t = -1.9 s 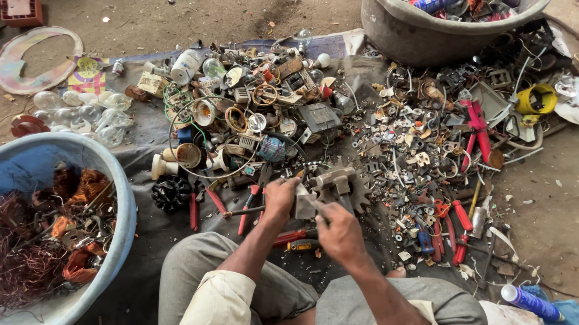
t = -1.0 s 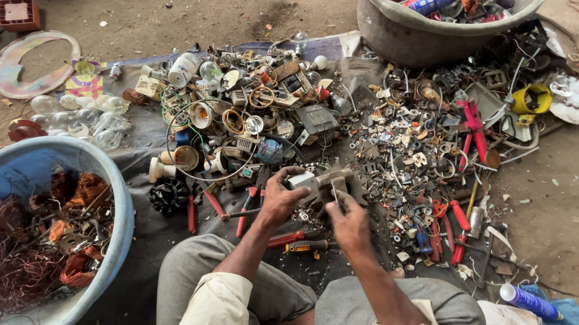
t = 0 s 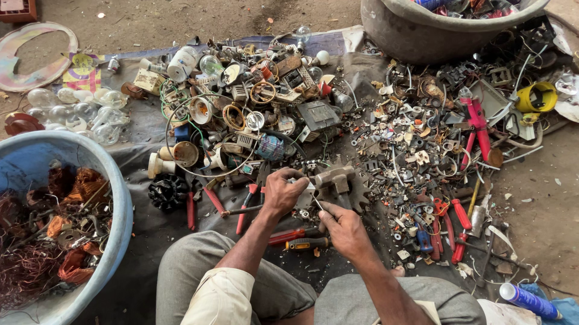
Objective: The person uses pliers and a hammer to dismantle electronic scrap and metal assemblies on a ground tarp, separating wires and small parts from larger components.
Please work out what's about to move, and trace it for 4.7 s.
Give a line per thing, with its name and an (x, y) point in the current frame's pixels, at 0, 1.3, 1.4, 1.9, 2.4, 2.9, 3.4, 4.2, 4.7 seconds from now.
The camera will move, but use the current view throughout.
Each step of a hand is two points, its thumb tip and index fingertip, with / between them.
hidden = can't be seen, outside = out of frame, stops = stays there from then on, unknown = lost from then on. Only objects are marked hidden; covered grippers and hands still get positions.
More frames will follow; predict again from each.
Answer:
right hand: (322, 212)/(322, 204) (326, 215)/(318, 216) (325, 215)/(318, 216) (323, 213)/(324, 203) (324, 216)/(335, 203) (326, 215)/(334, 209) (329, 214)/(331, 217) (325, 210)/(331, 213) (327, 208)/(333, 211)

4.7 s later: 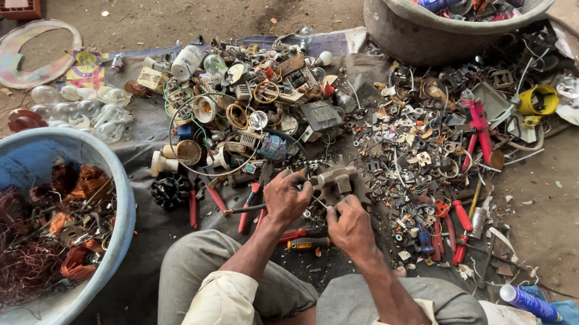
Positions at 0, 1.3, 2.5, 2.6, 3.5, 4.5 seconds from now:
grey square metal housing: (303, 188) (301, 187) (307, 199) (310, 199) (329, 196) (340, 196)
green-handled screwdriver: (329, 209) (331, 207) (325, 205) (328, 204) (357, 193) (358, 191)
small pale blue square plate: hidden hidden hidden hidden (325, 194) (308, 177)
left hand: (307, 182)/(305, 182) (305, 181)/(302, 182) (303, 179)/(304, 181) (303, 181)/(307, 182) (307, 198)/(307, 195) (298, 182)/(303, 171)
right hand: (328, 208)/(334, 211) (331, 216)/(338, 200) (317, 206)/(321, 207) (315, 206)/(322, 198) (340, 194)/(339, 190) (344, 199)/(346, 187)

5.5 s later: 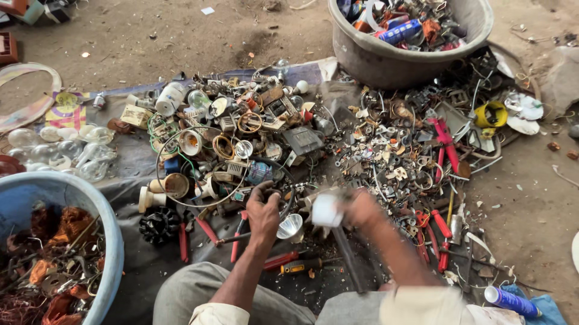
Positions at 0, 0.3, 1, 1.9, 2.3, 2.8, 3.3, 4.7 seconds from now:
grey square metal housing: (327, 210) (446, 13) hidden hidden hidden hidden hidden hidden
green-handled screwdriver: hidden hidden (362, 201) (299, 243) (290, 246) (298, 238) (294, 236) (305, 247)
silver reflector cone: (289, 227) (298, 227) (285, 185) hidden hidden hidden hidden hidden
light grey wire loop: (194, 128) (194, 128) (194, 128) (199, 123) (193, 122) (162, 130) (84, 117) (318, 231)
thin green wire: (163, 137) (163, 137) (163, 137) (163, 137) (169, 133) (205, 156) hidden (292, 214)
left hand: (276, 193)/(272, 182) (305, 206)/(296, 197) (290, 206)/(292, 195) (198, 182)/(177, 176) (150, 175)/(157, 177) (151, 218)/(136, 201) (194, 214)/(202, 207) (246, 193)/(241, 182)
right hand: (336, 204)/(332, 195) (427, 108)/(421, 111) (349, 200)/(347, 199) (300, 247)/(298, 242) (289, 252)/(288, 247) (297, 234)/(299, 218) (296, 232)/(295, 223) (335, 232)/(326, 234)

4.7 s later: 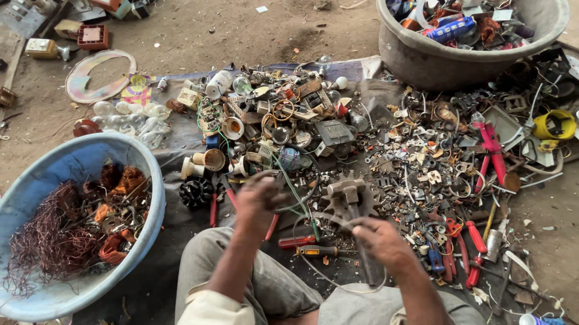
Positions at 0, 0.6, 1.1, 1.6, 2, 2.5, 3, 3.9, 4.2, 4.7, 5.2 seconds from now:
light grey wire loop: (324, 216) (366, 145) (406, 126) (391, 126) (397, 134) (396, 138) (337, 146) (289, 139) (289, 144) (272, 111) (249, 101)
thin green wire: (294, 191) (256, 208) (191, 212) (231, 274) hidden hidden hidden hidden hidden hidden hidden
red and black pliers: (275, 217) (275, 217) (275, 217) (275, 217) (275, 217) (275, 217) (275, 217) (275, 217) (275, 217) (275, 217) (273, 193)
thick black cable: (315, 188) (315, 188) (315, 188) (315, 188) (315, 188) (315, 188) (315, 188) (315, 188) (315, 188) (315, 188) (282, 152)
left hand: (271, 179)/(268, 170) (190, 215)/(188, 207) (179, 224)/(174, 212) (262, 258)/(274, 258) (179, 167)/(181, 161) (95, 147)/(94, 141) (272, 179)/(279, 171) (252, 165)/(260, 168) (255, 164)/(261, 165) (225, 161)/(236, 162) (213, 171)/(222, 168)
right hand: (355, 231)/(346, 231) (438, 197)/(425, 195) (482, 203)/(465, 200) (455, 193)/(443, 193) (446, 195)/(440, 195) (449, 200)/(439, 199) (402, 198)/(388, 198) (319, 233)/(327, 233) (312, 235)/(315, 230) (288, 213)/(299, 208) (305, 209)/(306, 208)

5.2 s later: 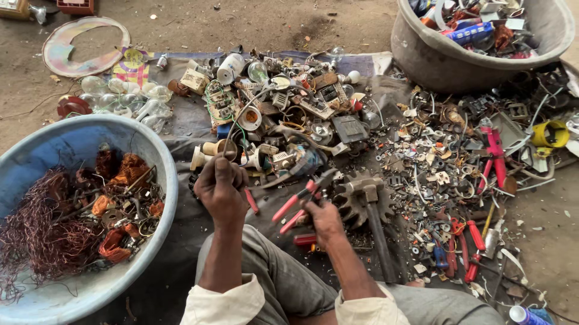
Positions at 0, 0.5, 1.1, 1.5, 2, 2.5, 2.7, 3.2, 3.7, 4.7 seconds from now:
light grey wire loop: (271, 86) (343, 123) (354, 149) (357, 151) (357, 146) (298, 203) (316, 187) (320, 189) (319, 188) (301, 224)
red and black pliers: (310, 191) (322, 199) (343, 195) (341, 191) (343, 193) (358, 220) (360, 228) (345, 236) (342, 240) (348, 250)
thick black cable: (312, 146) (298, 185) (298, 185) (298, 185) (298, 185) (298, 185) (298, 185) (329, 220) (329, 223) (324, 210)
left hand: (224, 161)/(234, 158) (299, 191)/(296, 180) (344, 240)/(349, 224) (345, 250)/(358, 232) (321, 224)/(321, 216) (238, 156)/(227, 148) (305, 180)/(300, 170) (315, 191)/(309, 190) (307, 187)/(300, 187) (296, 178)/(289, 174)
right hand: (304, 202)/(304, 201) (311, 206)/(308, 194) (340, 214)/(345, 196) (339, 210)/(344, 198) (346, 212)/(344, 207) (361, 239)/(363, 230) (361, 247)/(368, 232) (347, 259)/(340, 250) (347, 266)/(341, 254) (321, 189)/(325, 181)

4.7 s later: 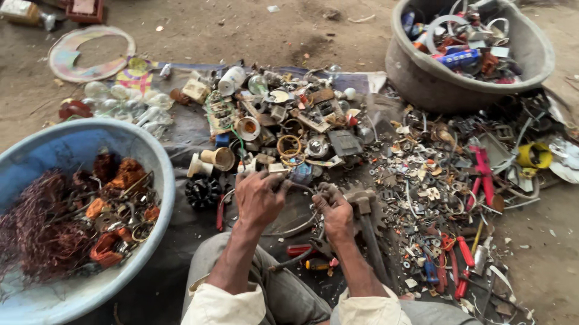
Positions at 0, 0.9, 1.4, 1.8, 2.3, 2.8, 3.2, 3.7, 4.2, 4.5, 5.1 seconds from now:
light grey wire loop: (294, 229) (300, 251) (249, 196) (245, 195) (239, 197) (241, 196) (245, 207) stops
red and black pliers: (329, 255) (329, 255) (329, 255) (329, 255) (329, 255) (329, 255) (329, 255) (329, 255) (327, 239) (337, 252) (326, 227)
thick black cable: (320, 212) (324, 208) (317, 222) (328, 215) (325, 218) (322, 213) (320, 202) (309, 195) (320, 213) (320, 214) (318, 201)
left hand: (290, 184)/(284, 180) (283, 177)/(275, 175) (315, 185)/(302, 203) (303, 188)/(294, 196) (306, 186)/(291, 193) (307, 187)/(297, 185) (305, 182)/(293, 181) (304, 180)/(292, 182) (302, 179)/(290, 184) (298, 178)/(281, 187) (298, 173)/(285, 183)
right hand: (313, 196)/(317, 188) (358, 184)/(351, 184) (337, 198)/(334, 194) (478, 201)/(468, 205) (353, 223)/(350, 215) (363, 173)/(364, 165) (310, 198)/(317, 190) (308, 190)/(313, 187) (331, 237)/(335, 228) (338, 261)/(342, 237) (329, 250)/(322, 226)

